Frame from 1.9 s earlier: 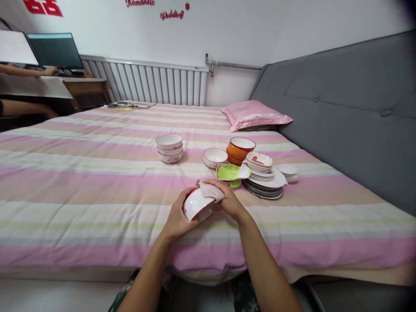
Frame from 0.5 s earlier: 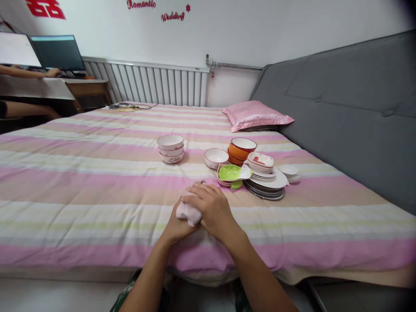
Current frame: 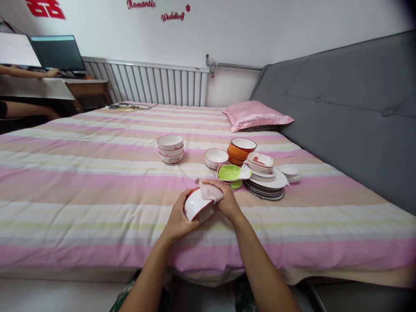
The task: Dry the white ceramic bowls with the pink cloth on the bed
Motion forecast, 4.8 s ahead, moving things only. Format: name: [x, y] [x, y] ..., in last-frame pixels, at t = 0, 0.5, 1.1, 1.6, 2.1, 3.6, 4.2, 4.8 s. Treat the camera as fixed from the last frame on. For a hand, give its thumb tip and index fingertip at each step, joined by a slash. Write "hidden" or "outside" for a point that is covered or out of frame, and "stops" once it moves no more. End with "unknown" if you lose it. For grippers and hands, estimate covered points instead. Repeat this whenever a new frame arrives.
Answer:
white ceramic bowl with red rim: [197, 205] [199, 204] [198, 215] hidden hidden [196, 207] stops
pink cloth: [211, 192] [214, 189] [195, 202] [201, 212] [197, 212] [210, 200] [192, 216] [208, 200]
left hand: [196, 218]/[196, 191] [195, 218]/[195, 190] [200, 213]/[195, 188] [207, 227]/[198, 190] [201, 224]/[199, 195] [197, 222]/[196, 193] [203, 221]/[199, 201] [198, 220]/[197, 192]
right hand: [208, 197]/[202, 183] [208, 197]/[201, 184] [207, 201]/[190, 187] [201, 238]/[190, 199] [212, 214]/[190, 195] [212, 207]/[200, 187] [200, 217]/[182, 203] [212, 205]/[198, 188]

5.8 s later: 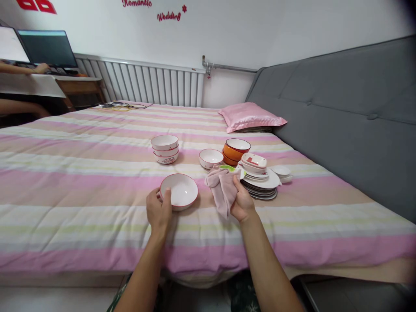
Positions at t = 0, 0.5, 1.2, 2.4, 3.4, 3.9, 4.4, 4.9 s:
pink cloth: [222, 190] [217, 196] [200, 195] [224, 193] [226, 222] [227, 232] [230, 236] [234, 252]
left hand: [167, 188]/[163, 189] [189, 203]/[180, 190] [185, 204]/[188, 202] [208, 210]/[206, 211] [204, 236]/[203, 228] [198, 270]/[192, 229] [191, 270]/[200, 248] [193, 283]/[196, 273]
right hand: [233, 175]/[223, 173] [224, 178]/[212, 178] [199, 211]/[207, 178] [232, 180]/[231, 178] [267, 238]/[270, 234] [270, 256]/[266, 232] [283, 256]/[272, 240] [297, 270]/[288, 260]

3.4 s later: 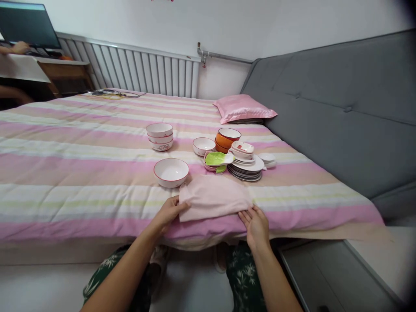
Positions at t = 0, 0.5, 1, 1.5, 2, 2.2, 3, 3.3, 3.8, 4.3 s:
pink cloth: [213, 196] [213, 203] [216, 205] [217, 214] [213, 197] [214, 198] [214, 200] [214, 200] [214, 190] [202, 189]
left hand: [194, 205]/[193, 201] [188, 229]/[184, 201] [182, 231]/[190, 215] [184, 235]/[186, 230] [187, 193]/[182, 196] [191, 197]/[191, 188] [214, 216]/[212, 195] [212, 211]/[211, 194] [211, 196]/[215, 184] [200, 189]/[202, 183]
right hand: [246, 208]/[249, 206] [247, 220]/[246, 204] [256, 218]/[249, 208] [264, 225]/[259, 219] [239, 186]/[237, 185] [239, 186]/[240, 174] [223, 213]/[215, 194] [227, 208]/[217, 193] [224, 202]/[216, 186] [201, 213]/[201, 188]

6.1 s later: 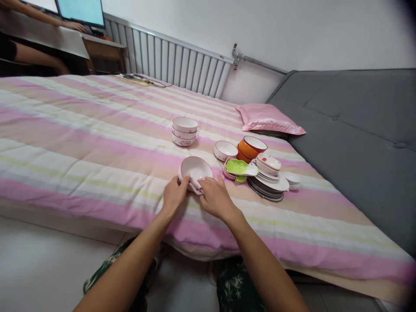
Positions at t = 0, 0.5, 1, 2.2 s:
white ceramic bowl with red rim: [196, 171] [203, 175] [209, 174] [211, 172]
pink cloth: [197, 186] [210, 191] [206, 187] [208, 186]
left hand: [189, 175]/[188, 183] [197, 181]/[191, 176] [203, 173]/[197, 171] [207, 176]/[200, 165]

